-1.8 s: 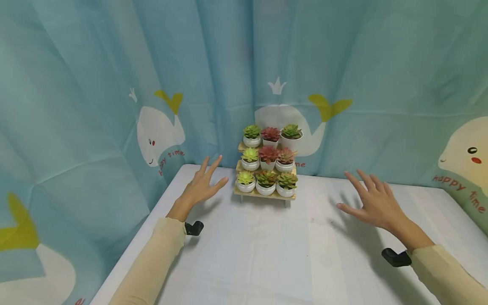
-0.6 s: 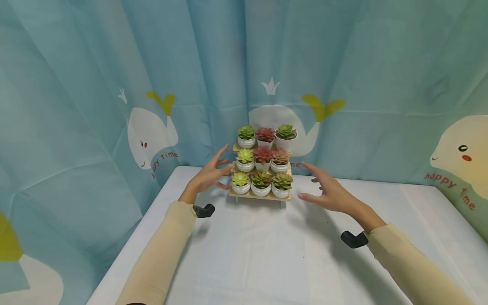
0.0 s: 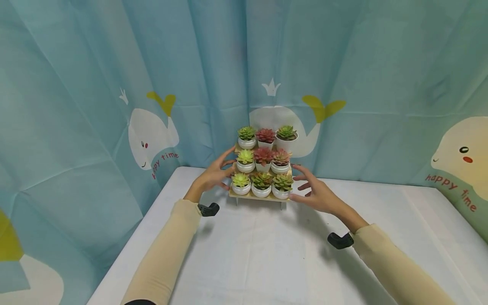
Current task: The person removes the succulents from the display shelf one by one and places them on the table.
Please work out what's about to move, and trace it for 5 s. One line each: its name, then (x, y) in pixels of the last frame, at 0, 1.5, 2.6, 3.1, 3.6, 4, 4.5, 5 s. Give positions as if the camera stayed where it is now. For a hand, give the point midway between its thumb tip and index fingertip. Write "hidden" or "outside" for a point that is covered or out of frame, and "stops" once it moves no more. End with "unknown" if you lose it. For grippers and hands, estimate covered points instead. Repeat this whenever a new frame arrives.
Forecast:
olive-green succulent in white pot: (282, 186) (282, 186) (283, 186) (290, 180) (295, 179) (302, 177) (310, 173) (313, 173)
right hand: (290, 181) (284, 188) (286, 186) (292, 181) (296, 180) (303, 178) (312, 174) (315, 174)

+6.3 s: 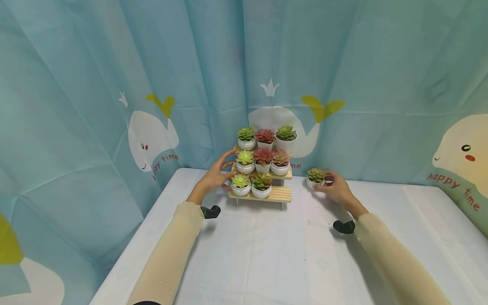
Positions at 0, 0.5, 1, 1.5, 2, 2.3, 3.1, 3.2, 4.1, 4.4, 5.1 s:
right hand: (318, 179) (318, 180) (318, 180) (321, 179) (330, 179) (333, 178) (330, 176) (328, 176) (305, 177) (294, 181) (271, 187)

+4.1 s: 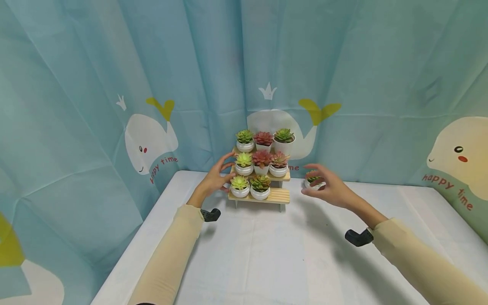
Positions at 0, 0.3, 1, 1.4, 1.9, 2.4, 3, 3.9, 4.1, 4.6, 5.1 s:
red-tipped green succulent in white pot: (260, 187) (260, 187) (260, 187) (260, 187) (260, 186) (260, 186) (260, 186) (266, 186) (268, 184) (271, 184) (275, 183)
right hand: (303, 179) (292, 182) (270, 188) (265, 189) (262, 188) (261, 189) (261, 188) (266, 187) (268, 185) (273, 184) (276, 183)

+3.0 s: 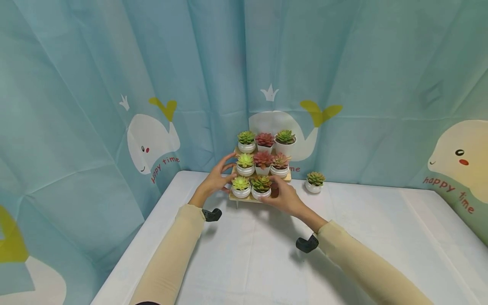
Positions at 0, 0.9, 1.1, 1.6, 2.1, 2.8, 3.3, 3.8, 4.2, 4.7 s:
red-tipped green succulent in white pot: (261, 187) (267, 186) (268, 185) (272, 185) (276, 184) (292, 183) (317, 184) (332, 184) (338, 187) (340, 187)
right hand: (262, 189) (267, 188) (269, 186) (274, 185) (277, 184) (294, 185) (320, 186) (334, 186) (339, 188) (342, 188)

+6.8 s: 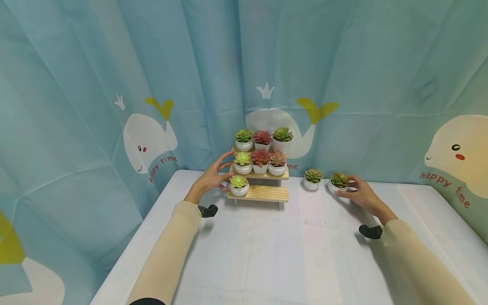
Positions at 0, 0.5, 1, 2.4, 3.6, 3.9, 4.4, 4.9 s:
right hand: (340, 185) (344, 180) (348, 169) (329, 165) (276, 181) (263, 185) (250, 186) (244, 186)

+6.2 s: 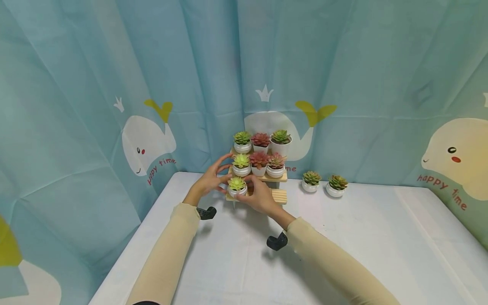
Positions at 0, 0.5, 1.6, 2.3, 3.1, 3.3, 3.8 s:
lime-green succulent in white pot: (237, 187) (237, 189) (245, 191) (275, 194) (325, 180) (335, 178) (352, 176)
right hand: (239, 189) (239, 190) (248, 191) (277, 195) (328, 182) (338, 180) (355, 177)

